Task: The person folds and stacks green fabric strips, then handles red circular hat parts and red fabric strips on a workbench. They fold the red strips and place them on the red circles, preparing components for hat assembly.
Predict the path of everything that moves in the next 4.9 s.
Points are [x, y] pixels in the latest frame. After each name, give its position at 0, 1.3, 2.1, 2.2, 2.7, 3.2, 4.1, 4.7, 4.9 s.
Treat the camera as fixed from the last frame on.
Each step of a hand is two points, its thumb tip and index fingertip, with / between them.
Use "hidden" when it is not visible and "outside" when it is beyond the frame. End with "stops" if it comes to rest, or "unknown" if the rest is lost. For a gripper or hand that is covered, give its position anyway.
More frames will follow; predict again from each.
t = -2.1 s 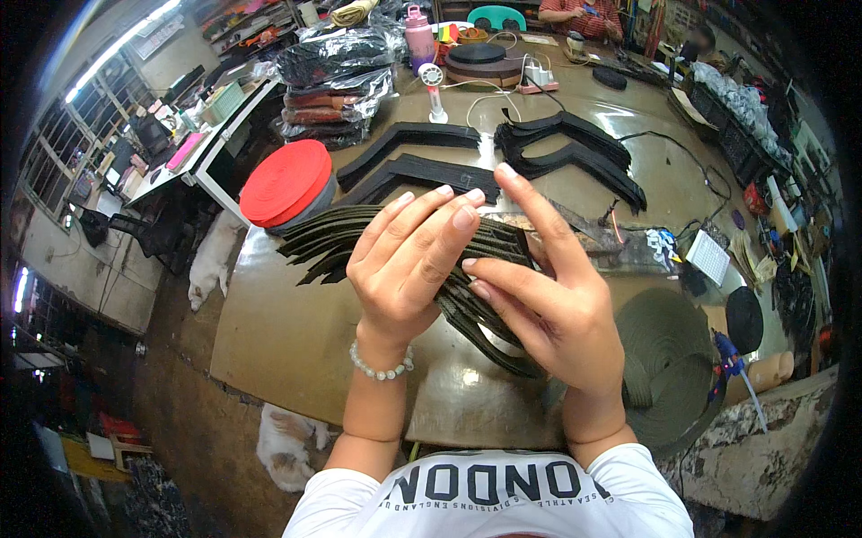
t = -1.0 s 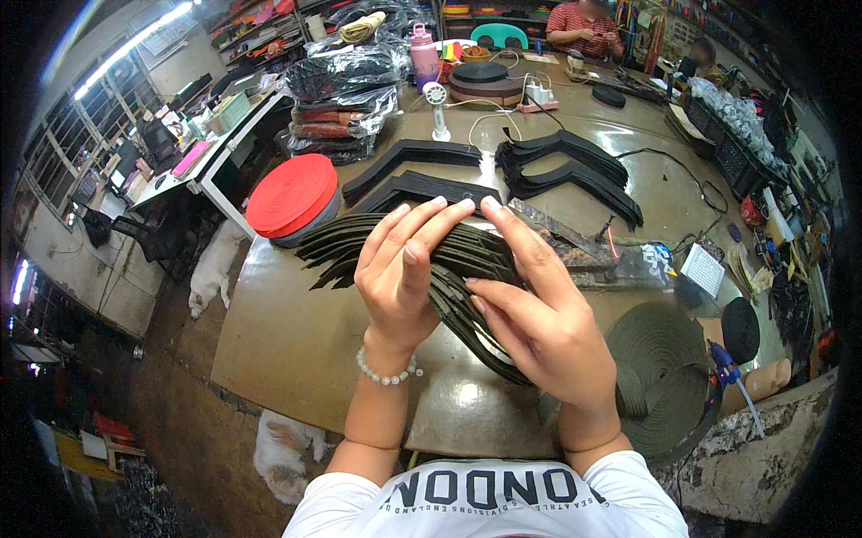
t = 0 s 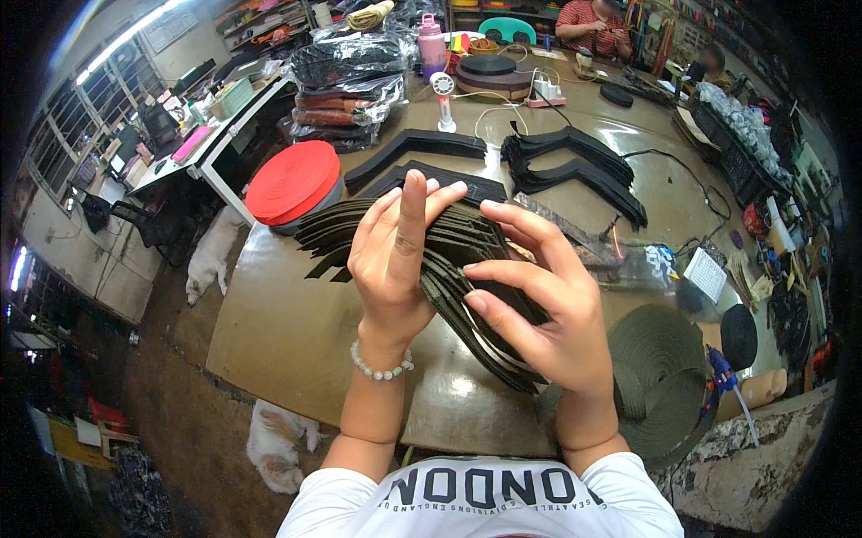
stack of olive green webbing strips: [451, 249] [448, 246] [448, 254] [443, 253] [419, 299] [441, 304] [424, 300] stops
small white chalk piece: hidden hidden hidden hidden hidden [665, 291] [687, 300] [540, 324] [538, 324]
left hand: [460, 238]/[415, 156] [452, 234]/[425, 156] [432, 247]/[446, 183] [418, 257]/[432, 213] [411, 319]/[403, 290] [433, 341]/[440, 259] [503, 346]/[513, 306] [524, 343]/[528, 307] [523, 342]/[527, 307]
right hand: [474, 300]/[478, 269] [488, 295]/[468, 277] [450, 314]/[465, 256] [438, 328]/[460, 235] [475, 352]/[484, 298] [669, 299]/[669, 291] [690, 305]/[691, 302] [541, 327]/[541, 319] [539, 329]/[540, 322]

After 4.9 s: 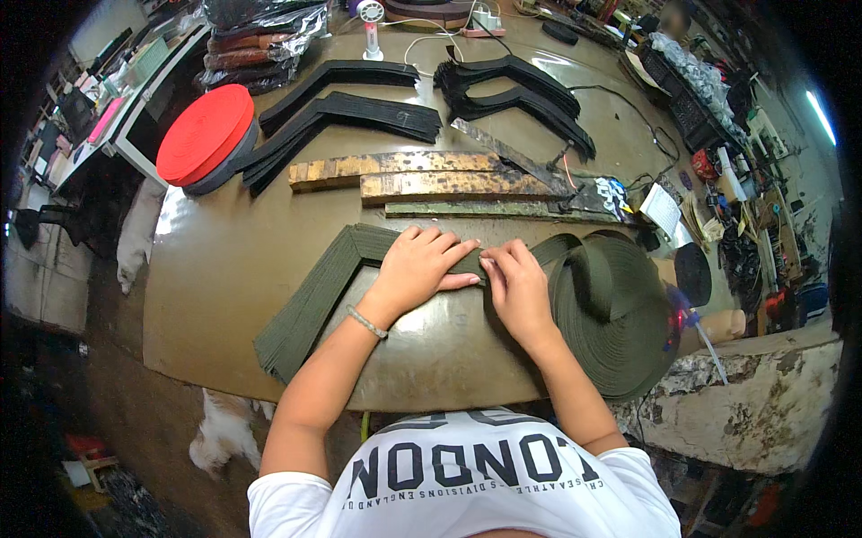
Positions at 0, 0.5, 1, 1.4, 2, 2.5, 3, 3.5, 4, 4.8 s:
stack of olive green webbing strips: [358, 243] [358, 243] [358, 243] [358, 243] [355, 244] [365, 247] [364, 263] [529, 43] [509, 63] [538, 64]
small white chalk piece: [488, 261] [497, 261] [505, 266] [510, 253] [526, 317] stops
left hand: [472, 281]/[473, 242] [472, 282]/[474, 243] [472, 281]/[472, 244] [470, 278]/[469, 242] [359, 289]/[320, 237] [346, 301]/[318, 282] [342, 313]/[311, 297] [450, 108]/[438, 64] [469, 86]/[454, 65] [559, 298]/[560, 276]
right hand: [489, 266]/[489, 258] [501, 263]/[499, 257] [504, 267]/[502, 262] [513, 252]/[514, 247] [407, 280]/[428, 217] [421, 277]/[438, 246] [413, 299]/[431, 262] [586, 90]/[595, 65] [531, 92]/[549, 80] [601, 330]/[609, 299]

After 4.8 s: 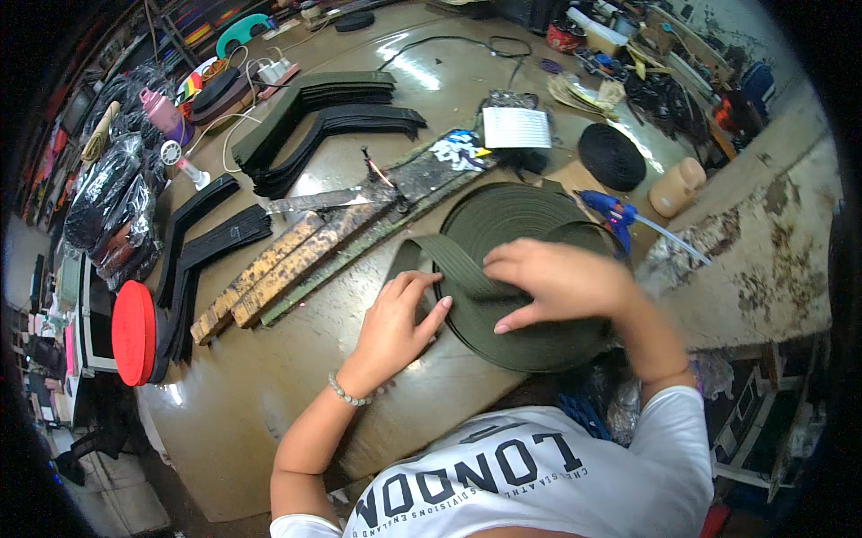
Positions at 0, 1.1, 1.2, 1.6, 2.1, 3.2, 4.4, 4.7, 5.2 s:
large olive green webbing roll: [525, 276] [534, 271] [533, 277] [531, 278] [371, 423] [340, 410] [289, 386] [289, 387] [268, 404]
left hand: [444, 306]/[436, 281] [545, 357]/[564, 329] [548, 364]/[566, 337] [495, 370]/[440, 320] [290, 401]/[248, 361] [302, 448]/[227, 400] [206, 437]/[190, 393] [210, 441]/[191, 401] [230, 433]/[212, 385]
right hand: [497, 319]/[496, 274] [594, 340]/[606, 322] [596, 341]/[608, 313] [695, 258]/[635, 197] [278, 388]/[352, 344] [353, 376]/[403, 330] [524, 99]/[517, 90] [505, 108]/[500, 99] [271, 282]/[263, 271]

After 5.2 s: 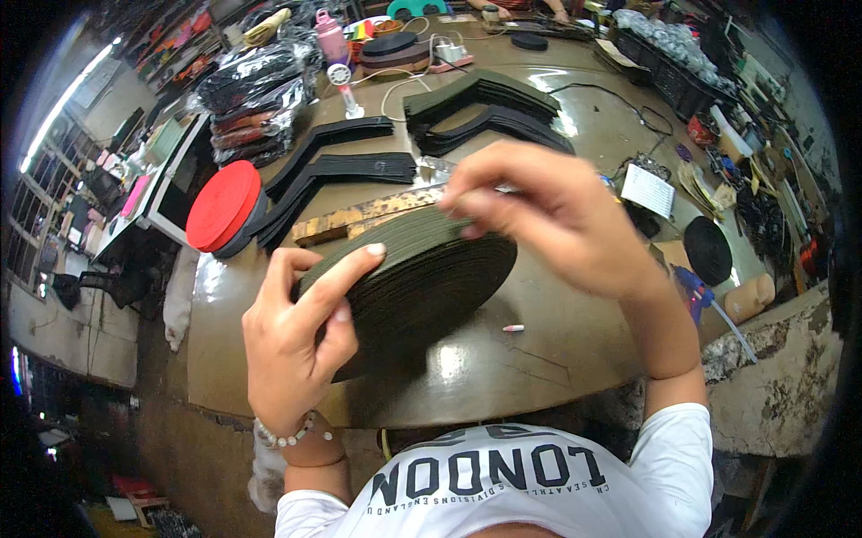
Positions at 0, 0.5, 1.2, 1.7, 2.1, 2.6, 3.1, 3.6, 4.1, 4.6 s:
large olive green webbing roll: [411, 289] [396, 295] [402, 325] [373, 321] [622, 207] [743, 184] [736, 229] stops
small black webbing roll: [707, 250] [707, 250] [707, 250] [707, 250] [707, 250] [707, 250] [707, 250] [691, 213] [728, 217] [755, 220]
left hand: [334, 307]/[363, 249] [340, 306]/[369, 248] [322, 325]/[344, 264] [262, 315]/[269, 266] [243, 327]/[245, 302] [285, 321]/[290, 310] [296, 330]/[297, 314] [438, 400]/[451, 391] [431, 428]/[442, 423] [380, 395]/[382, 392]
right hand: [490, 190]/[477, 182] [398, 220]/[402, 201] [391, 256]/[383, 237] [425, 331]/[388, 247] [671, 213]/[672, 180] [756, 198]/[747, 202] [699, 230]/[708, 243] [685, 204]/[697, 216] [768, 170]/[751, 173] [569, 377]/[571, 372]

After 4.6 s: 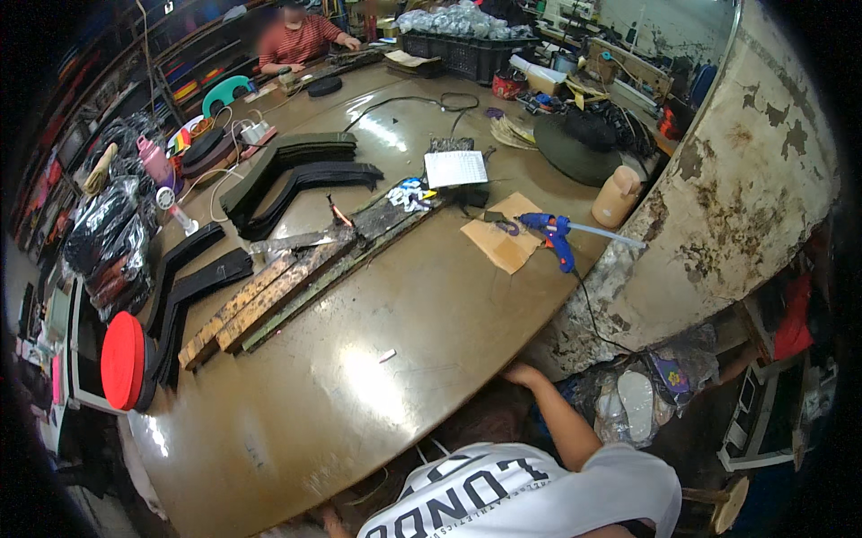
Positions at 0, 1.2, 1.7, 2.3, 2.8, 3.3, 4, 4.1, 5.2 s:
red webbing roll: [123, 360] [123, 360] [123, 360] [123, 360] [123, 360] [123, 360] [124, 361] [122, 360] [290, 364]
left hand: [334, 470]/[336, 466] [357, 471]/[355, 473] [345, 507]/[353, 505] [346, 499]/[337, 496] [365, 504]/[360, 502] [148, 499]/[142, 492] [122, 381]/[125, 390] [118, 380]/[124, 398] [303, 376]/[233, 299]
right hand: [493, 363]/[494, 358] [521, 375]/[514, 365] [518, 369]/[515, 356] [505, 371]/[505, 354] [514, 365]/[515, 355] [535, 365]/[529, 374] [509, 341]/[516, 340] [509, 347]/[517, 346] [395, 279]/[384, 268]

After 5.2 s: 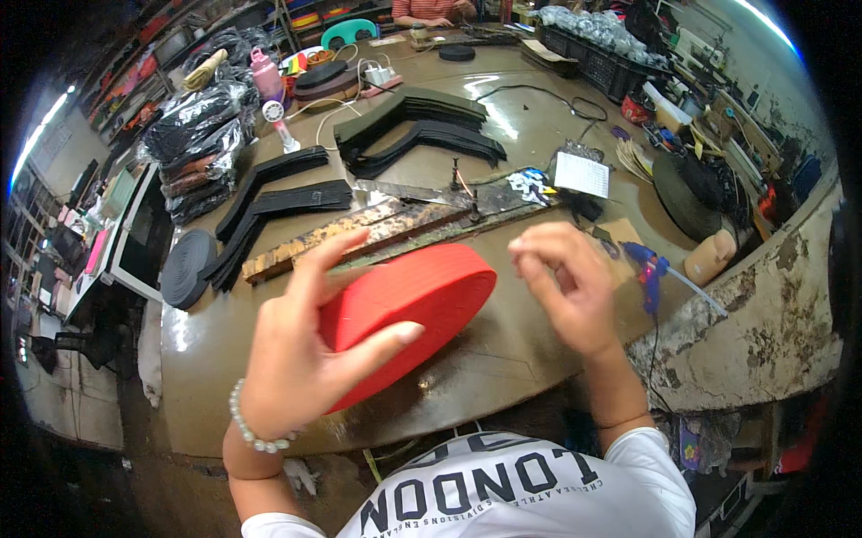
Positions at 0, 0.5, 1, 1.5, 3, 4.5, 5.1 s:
red webbing roll: [404, 316] [406, 315] [441, 305] [449, 310] [534, 304] [548, 311] [543, 313]
left hand: [407, 331]/[358, 229] [408, 346]/[372, 270] [417, 337]/[417, 299] [414, 354]/[407, 318] [291, 332]/[270, 306] [371, 187]/[363, 203] [369, 190]/[362, 204]
right hand: [522, 264]/[516, 249] [442, 302]/[439, 261] [455, 271]/[449, 262] [471, 326]/[465, 310] [571, 286]/[575, 259] [487, 171]/[499, 182] [491, 195]/[501, 205]

